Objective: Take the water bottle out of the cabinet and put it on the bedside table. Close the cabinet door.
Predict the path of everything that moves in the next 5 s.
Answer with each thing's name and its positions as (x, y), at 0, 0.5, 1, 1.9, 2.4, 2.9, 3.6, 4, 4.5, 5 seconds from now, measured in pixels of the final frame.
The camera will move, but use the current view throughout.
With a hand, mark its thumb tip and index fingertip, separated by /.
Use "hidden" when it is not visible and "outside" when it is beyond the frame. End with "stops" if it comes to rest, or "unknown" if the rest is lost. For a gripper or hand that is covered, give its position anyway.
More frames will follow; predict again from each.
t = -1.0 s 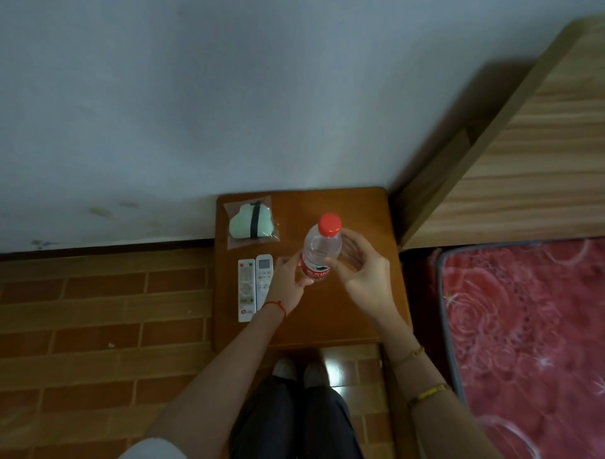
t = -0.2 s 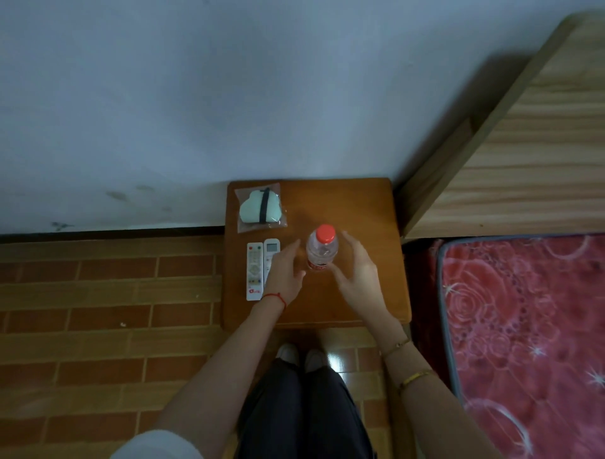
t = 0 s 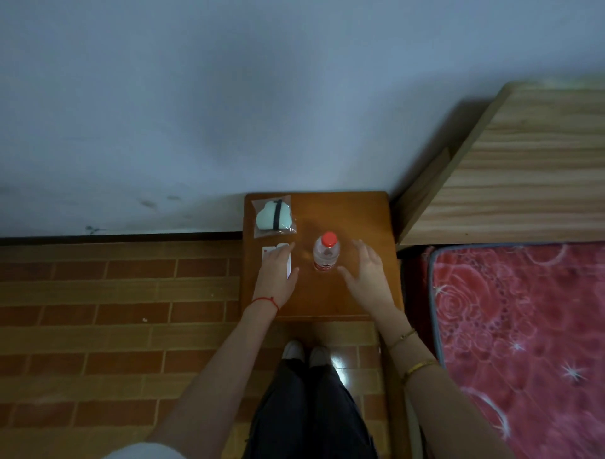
left hand: (296, 269)/(292, 243) (252, 286)/(246, 244) (182, 352)/(170, 298) outside unknown
right hand: (340, 268)/(355, 241) (358, 272)/(372, 235) (323, 297)/(336, 247) outside outside unknown

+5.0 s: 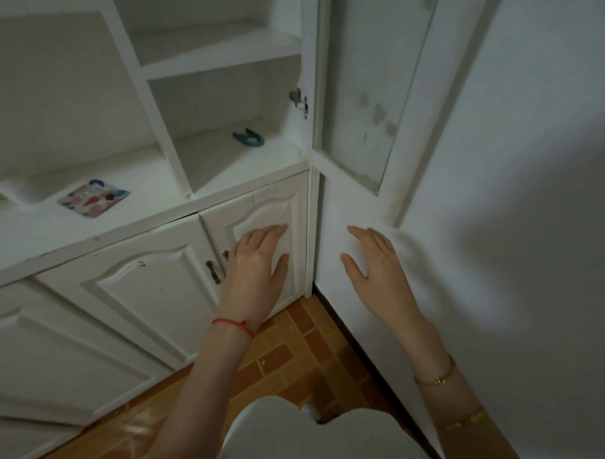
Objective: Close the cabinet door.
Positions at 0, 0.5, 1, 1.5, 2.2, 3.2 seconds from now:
white-framed glass cabinet door: (371, 95) (371, 95) (371, 95) (382, 1) (288, 39) outside
left hand: (282, 256)/(282, 227) (339, 171)/(342, 142) (426, 103)/(432, 52) (420, 109)/(426, 57) (291, 135)/(267, 82) (157, 110)/(123, 58)
right hand: (345, 253)/(349, 226) (389, 174)/(398, 149) (471, 64)/(500, 35) (448, 63)/(456, 41) (298, 95)/(297, 46) (144, 78)/(138, 25)

